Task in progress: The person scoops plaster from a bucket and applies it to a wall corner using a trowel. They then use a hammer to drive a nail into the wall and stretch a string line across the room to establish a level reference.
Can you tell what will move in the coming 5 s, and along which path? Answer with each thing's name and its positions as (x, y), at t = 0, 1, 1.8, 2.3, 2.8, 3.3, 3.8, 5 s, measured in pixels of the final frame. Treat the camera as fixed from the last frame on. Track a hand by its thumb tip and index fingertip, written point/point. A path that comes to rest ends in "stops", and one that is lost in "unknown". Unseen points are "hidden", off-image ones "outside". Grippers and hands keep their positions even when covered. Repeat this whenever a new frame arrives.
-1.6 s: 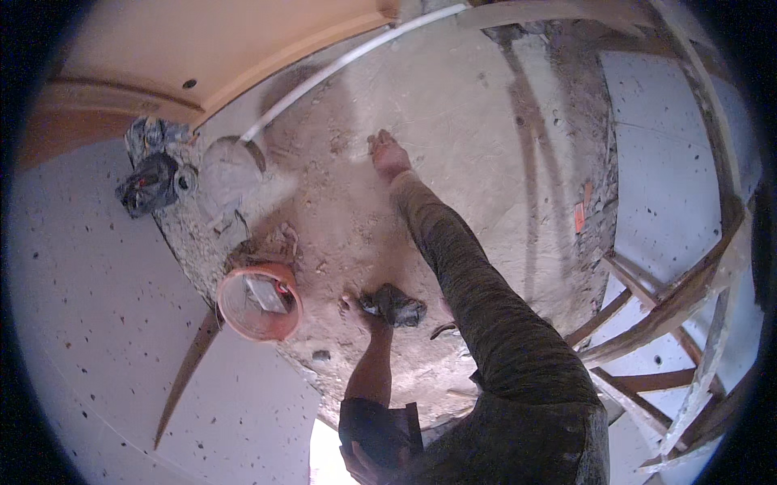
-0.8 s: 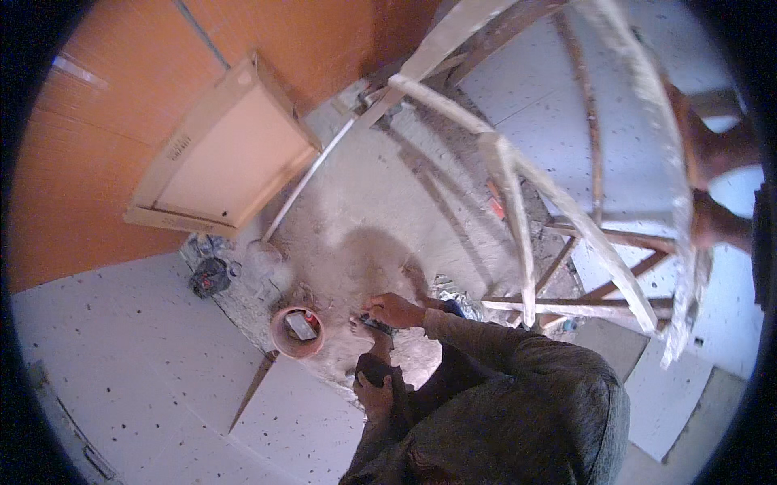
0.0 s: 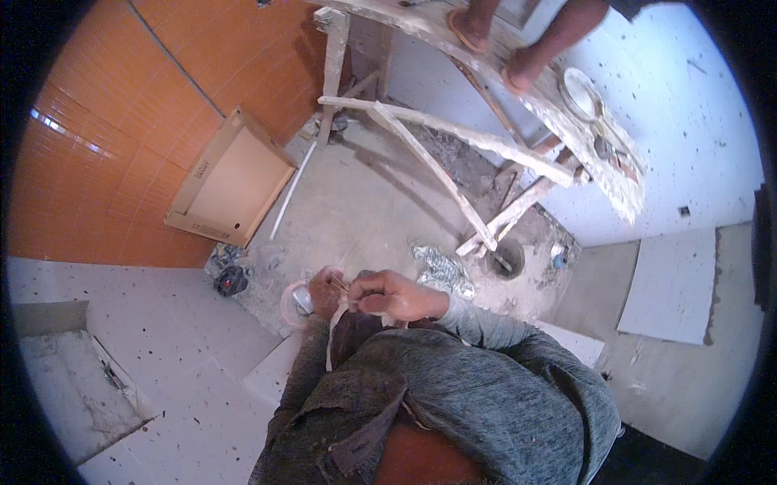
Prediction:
white string tied to a nail: (344, 289) (301, 405) (397, 435) (451, 433) (501, 374) (598, 392) (614, 392) (628, 324)
left hand: (343, 276)/(342, 273) (155, 240)/(163, 233) (89, 142)/(92, 151) (140, 100)/(140, 99) (216, 112)/(215, 113) (530, 342)/(534, 326) (602, 395)/(609, 390) (624, 330)/(620, 329)
right hand: (364, 306)/(357, 308) (677, 431)/(671, 436) (633, 477)/(636, 469) outside/(630, 484) (627, 454)/(627, 446) (604, 397)/(598, 390) (614, 397)/(612, 391) (607, 434)/(600, 442)

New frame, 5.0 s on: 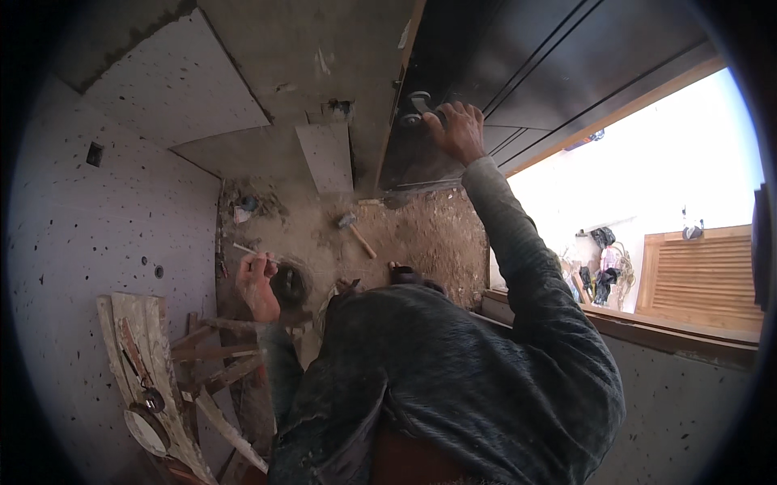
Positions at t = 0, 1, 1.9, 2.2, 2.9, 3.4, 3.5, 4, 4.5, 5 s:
white string tied to a nail: (249, 251) (245, 244) (232, 257) (233, 257) (259, 231) (291, 218) (299, 215) (356, 203) (383, 171) (434, 165)
black door with lever handle: (522, 79) (505, 109) (515, 107) (496, 147) (609, 210) (621, 236) (623, 240) (631, 255) (632, 262) (635, 261)
left hand: (260, 256)/(263, 258) (250, 249)/(254, 253) (236, 260)/(239, 263) (236, 260)/(238, 263) (264, 238)/(266, 242) (298, 226)/(299, 231) (309, 223)/(309, 228) (361, 208)/(359, 213) (386, 178)/(385, 182) (438, 174)/(435, 178)
right hand: (427, 117)/(442, 111) (456, 133)/(464, 139) (461, 148)/(470, 154) (482, 180)/(488, 188) (545, 280)/(546, 276) (571, 308)/(566, 306) (571, 313)/(565, 309) (562, 308)/(574, 306) (590, 321)/(593, 319) (604, 323)/(606, 327)

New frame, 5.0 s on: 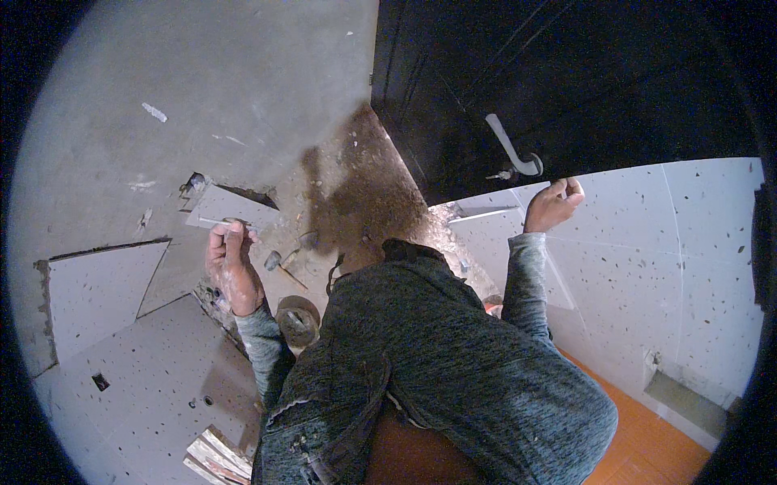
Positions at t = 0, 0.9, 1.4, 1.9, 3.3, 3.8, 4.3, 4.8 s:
white string tied to a nail: (225, 223) (239, 202) (225, 221) (288, 220) (229, 284) (219, 273) (225, 253) (200, 241)
black door with lever handle: (546, 91) (543, 104) (538, 90) (439, 105) stops
left hand: (234, 226)/(237, 229) (253, 205)/(252, 214) (239, 224)/(241, 229) (292, 221)/(290, 231) (207, 275)/(217, 267) (192, 280)/(202, 270) (244, 280)/(244, 270) (193, 329)/(198, 330)
right hand: (564, 178)/(570, 179) (570, 157)/(582, 167) (568, 146)/(576, 147) (406, 169)/(407, 160) (244, 257)/(244, 248) (237, 276)/(245, 269) (218, 250)/(214, 244) (245, 108)/(250, 108)

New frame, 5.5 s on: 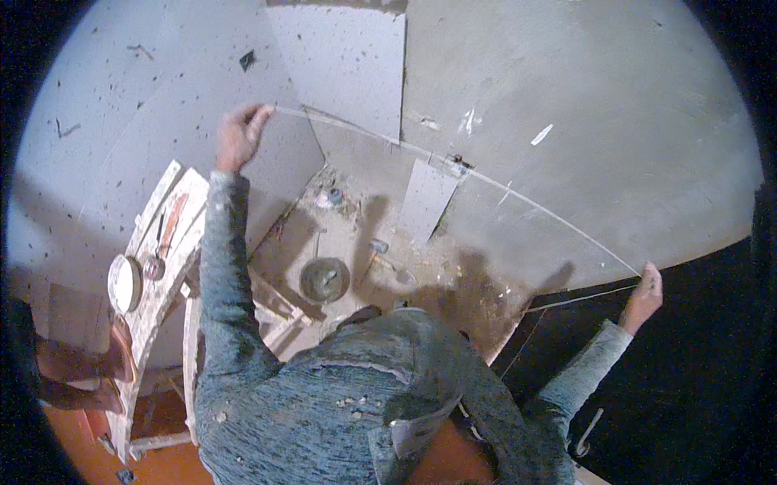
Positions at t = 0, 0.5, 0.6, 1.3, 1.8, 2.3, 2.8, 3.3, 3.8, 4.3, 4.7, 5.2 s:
white string tied to a nail: (467, 172) (508, 217) (511, 247) (461, 171) (463, 186) (443, 221) (462, 204) (459, 207) (569, 230) (405, 202) (410, 216) (419, 225)
left hand: (269, 112)/(262, 113) (292, 81)/(285, 82) (359, 88)/(348, 88) (323, 170)/(314, 172) (251, 162)/(247, 164) (445, 218)/(442, 208) (344, 197)/(335, 200) (312, 188)/(303, 188) (337, 187)/(326, 192) (399, 199)/(396, 201) (411, 225)/(418, 228) (417, 240)/(419, 235)
right hand: (648, 267)/(647, 263) (652, 241)/(654, 234) (627, 217)/(625, 204) (608, 197)/(599, 192) (675, 259)/(677, 257) (459, 225)/(453, 217) (578, 225)/(576, 225) (601, 243)/(599, 242) (566, 234)/(568, 228) (409, 216)/(405, 218) (424, 211)/(408, 207) (425, 215)/(423, 204)

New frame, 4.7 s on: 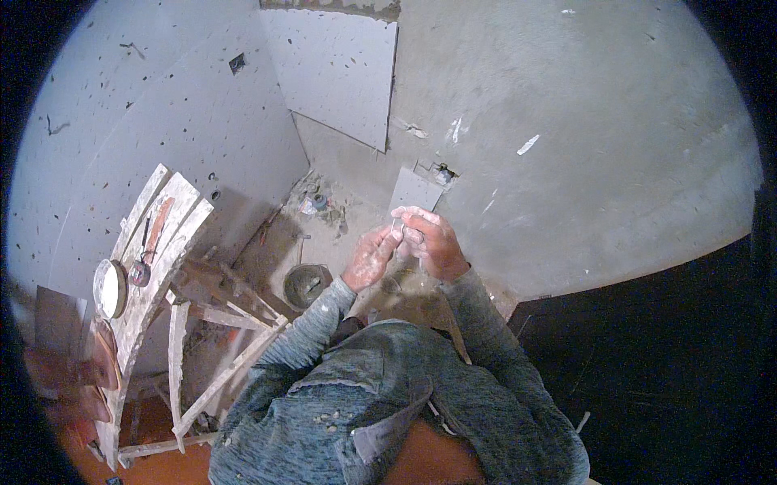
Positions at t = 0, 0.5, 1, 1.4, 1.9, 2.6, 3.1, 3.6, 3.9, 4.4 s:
white string tied to a nail: (397, 224) (406, 234) (401, 257) (396, 258) (405, 260) (400, 245) (393, 246) (385, 239) (373, 245) (358, 255)
left hand: (398, 234)/(405, 236) (404, 248)/(405, 244) (399, 265)/(398, 258) (399, 262)/(401, 253) (396, 264)/(397, 264) (387, 251)/(386, 256) (385, 248)/(383, 251) (374, 251)/(375, 251) (367, 249)/(372, 249) (359, 261)/(362, 262)
right hand: (411, 220)/(395, 216) (412, 224)/(410, 213) (403, 263)/(410, 261) (403, 266)/(412, 259) (414, 251)/(411, 253) (424, 234)/(421, 230) (408, 253)/(413, 249) (409, 240)/(396, 241) (393, 246)/(383, 251) (368, 260)/(365, 271)

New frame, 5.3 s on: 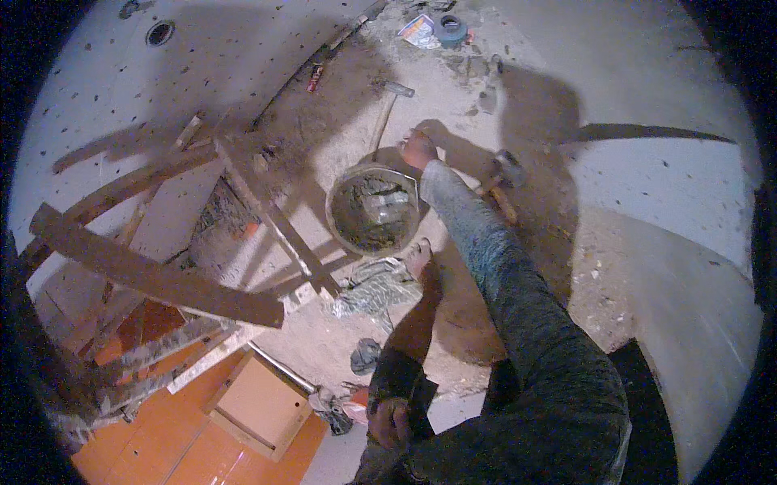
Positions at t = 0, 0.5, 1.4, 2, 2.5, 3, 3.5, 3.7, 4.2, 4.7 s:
white string tied to a nail: (401, 418) (407, 339) hidden hidden hidden hidden hidden hidden hidden hidden
left hand: (399, 405)/(398, 403) (392, 372)/(391, 374) unknown
right hand: (398, 150)/(412, 144) (381, 132)/(387, 135) unknown

